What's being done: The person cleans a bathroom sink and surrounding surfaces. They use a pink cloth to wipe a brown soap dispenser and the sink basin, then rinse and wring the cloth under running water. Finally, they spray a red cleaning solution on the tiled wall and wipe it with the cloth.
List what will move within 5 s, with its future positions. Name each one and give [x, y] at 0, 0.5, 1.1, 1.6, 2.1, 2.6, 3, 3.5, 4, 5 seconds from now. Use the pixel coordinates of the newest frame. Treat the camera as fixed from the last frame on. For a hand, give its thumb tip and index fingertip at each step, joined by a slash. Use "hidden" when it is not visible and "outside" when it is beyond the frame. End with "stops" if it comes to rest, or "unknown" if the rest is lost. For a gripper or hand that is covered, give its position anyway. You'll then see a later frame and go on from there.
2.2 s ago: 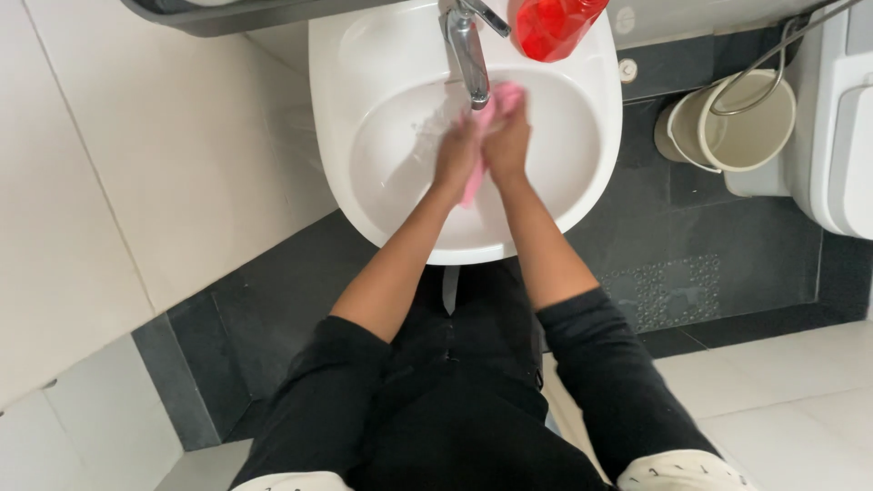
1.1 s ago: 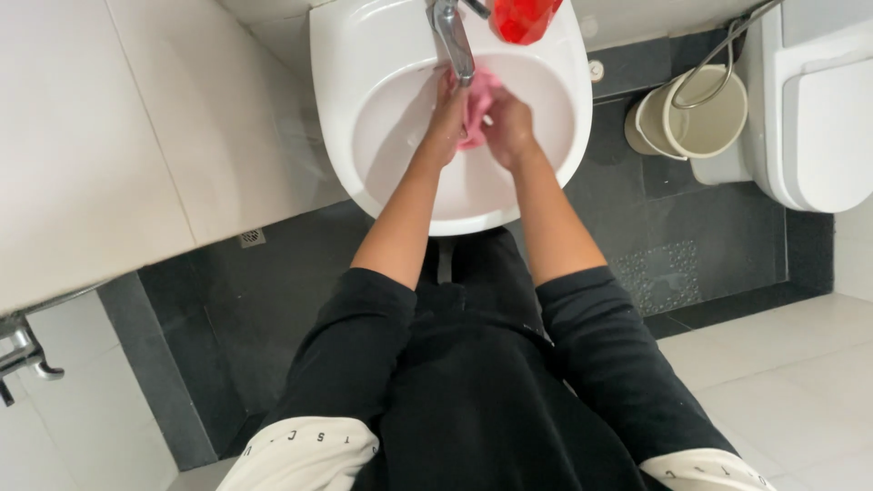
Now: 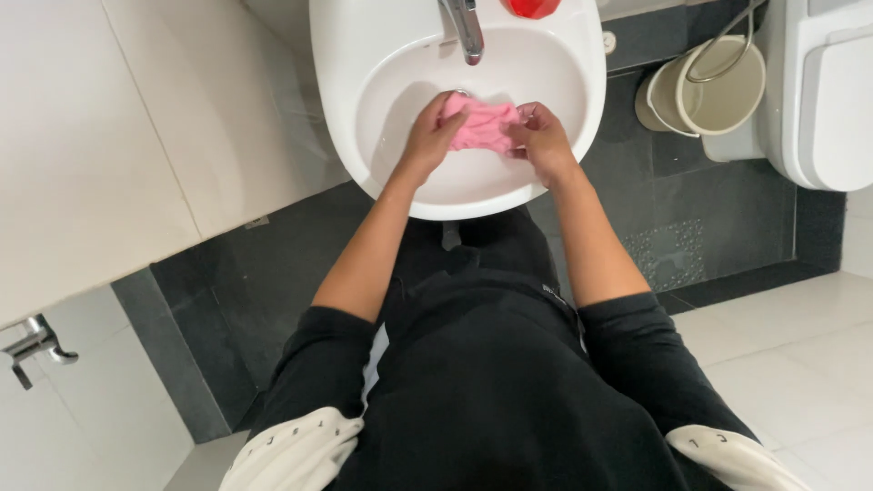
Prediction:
pink cloth: [483, 125] [449, 113] [476, 121] [507, 99] [474, 112] [458, 128] [473, 133] [478, 153] [468, 133] [451, 129]
left hand: [467, 113]/[466, 102] [456, 117]/[472, 117] [438, 156]/[428, 131] [464, 115]/[466, 93] [458, 111]/[472, 82] [432, 89]/[464, 95] [462, 93]/[453, 75] [471, 169]/[478, 106] [470, 158]/[461, 100] [446, 134]/[438, 135]
right hand: [504, 124]/[511, 120] [474, 131]/[481, 106] [505, 111]/[520, 98] [560, 100]/[592, 94] [469, 145]/[486, 97] [463, 154]/[470, 121] [482, 101]/[442, 121] [476, 123]/[467, 155] [485, 113]/[472, 120] [450, 129]/[461, 121]

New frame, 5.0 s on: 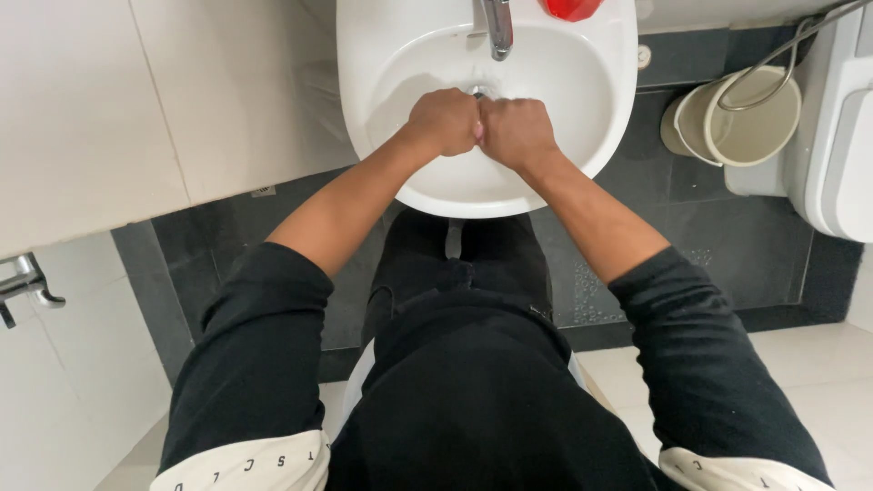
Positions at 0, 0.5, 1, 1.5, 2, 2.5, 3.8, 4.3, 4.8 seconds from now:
pink cloth: [479, 130] [487, 126] [484, 130] [487, 124] [500, 169] [485, 131] [473, 133] [439, 173] [363, 235]
left hand: [472, 134]/[464, 133] [476, 142]/[473, 119] [470, 121]/[466, 118] [481, 151]/[472, 127] [500, 145]/[493, 142] [471, 139]/[471, 137] [454, 134]/[453, 117] [417, 195]/[394, 158] [371, 232]/[341, 221]
right hand: [478, 130]/[490, 123] [503, 138]/[497, 107] [471, 152]/[485, 152] [489, 136]/[501, 119] [488, 174]/[489, 177] [487, 132]/[504, 135] [460, 172]/[480, 120] [467, 151]/[444, 130] [391, 234]/[371, 214]

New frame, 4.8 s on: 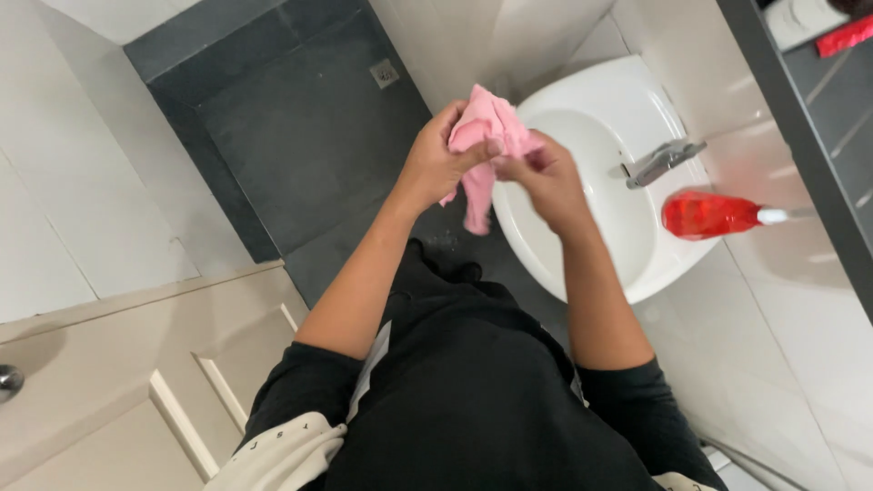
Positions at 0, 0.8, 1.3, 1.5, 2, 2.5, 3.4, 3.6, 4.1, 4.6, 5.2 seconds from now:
pink cloth: [486, 140] [456, 37] [447, 112] [443, 89] [439, 93] [457, 89] [450, 87] [447, 114] [464, 92] [495, 159] [548, 154]
red spray bottle: [713, 214] [713, 214] [713, 214] [713, 214] [713, 214] [713, 214] [713, 214] [713, 214] [713, 214] [672, 206] [669, 189]
left hand: [498, 145]/[487, 115] [373, 20]/[393, 16] [379, 77]/[394, 86] [368, 88]/[386, 90] [356, 86]/[360, 88] [352, 76]/[354, 77] [461, 96]/[446, 78] [425, 88]/[436, 85] [409, 68]/[425, 58] [493, 153]/[500, 150] [546, 154]/[552, 154]
right hand: [499, 163]/[503, 137] [530, 28]/outside [517, 107]/[518, 100] [528, 79]/[521, 74] [516, 72]/[517, 56] [547, 44]/[543, 41] [478, 102]/[447, 103] [494, 82]/[474, 78] [498, 84]/[504, 48] [639, 218]/[694, 205] [673, 179]/[685, 172]

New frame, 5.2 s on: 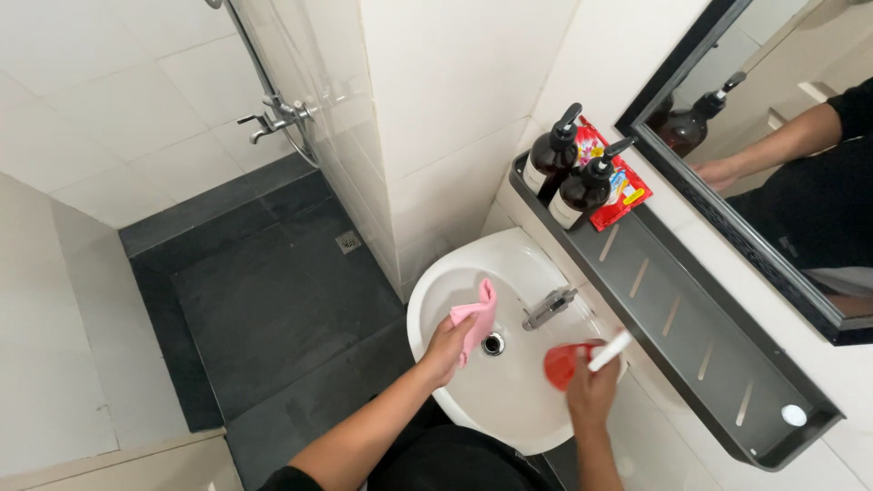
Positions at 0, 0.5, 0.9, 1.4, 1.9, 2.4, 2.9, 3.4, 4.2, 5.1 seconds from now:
pink cloth: [476, 318] [451, 162] [424, 117] [436, 105] [443, 116] [436, 146] [428, 140] [463, 112] [592, 4] outside
red spray bottle: [576, 364] outside outside outside outside [612, 18] outside outside outside outside
left hand: [473, 318]/[480, 317] [446, 160]/[463, 155] [405, 103]/[416, 92] [425, 94]/[435, 86] [435, 108]/[444, 98] [426, 137]/[435, 131] [425, 139]/[431, 125] [502, 187]/[482, 103] [468, 184]/[440, 112] [465, 174]/[434, 106]
right hand: [583, 349]/[593, 343] [488, 167]/[526, 90] outside outside [546, 52]/[546, 38] [589, 67]/[599, 51] [523, 88]/[521, 62] [481, 87]/[488, 68] [578, 11]/outside outside

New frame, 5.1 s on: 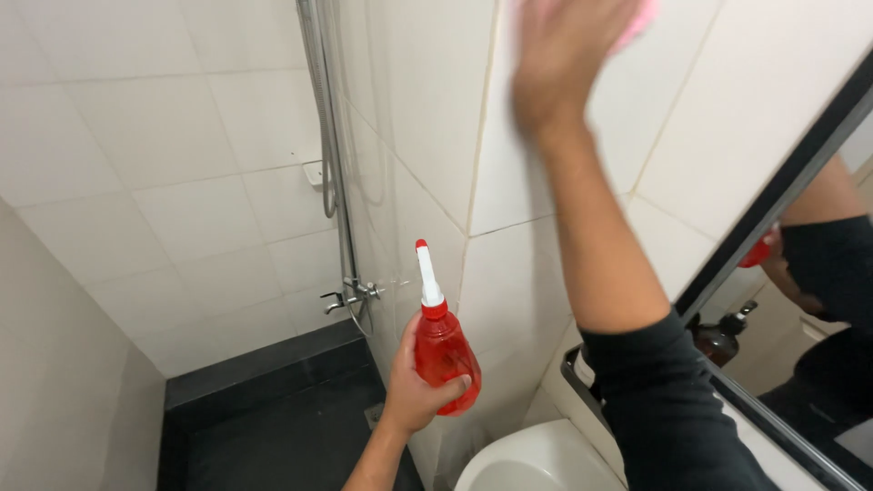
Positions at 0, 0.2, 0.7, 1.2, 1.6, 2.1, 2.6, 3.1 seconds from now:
pink cloth: [621, 19] [659, 47] [556, 140] [644, 150] [626, 185] [491, 282] [531, 298] [491, 285]
red spray bottle: [445, 351] [451, 359] [458, 364] [453, 371] [444, 391] [455, 411] [454, 401] [422, 426]
left hand: [464, 379]/[433, 310] [477, 387]/[447, 319] [476, 383]/[458, 323] [471, 363]/[436, 316] [467, 364]/[451, 314] [466, 380]/[466, 335] [473, 337]/[466, 337] [434, 368]/[429, 368]
right hand: [541, 21]/outside [631, 43]/outside [609, 137]/[649, 106] [587, 156]/[615, 120] [558, 204]/[596, 179] [489, 287]/[521, 257] [531, 295]/[562, 281] [469, 285]/[497, 259]

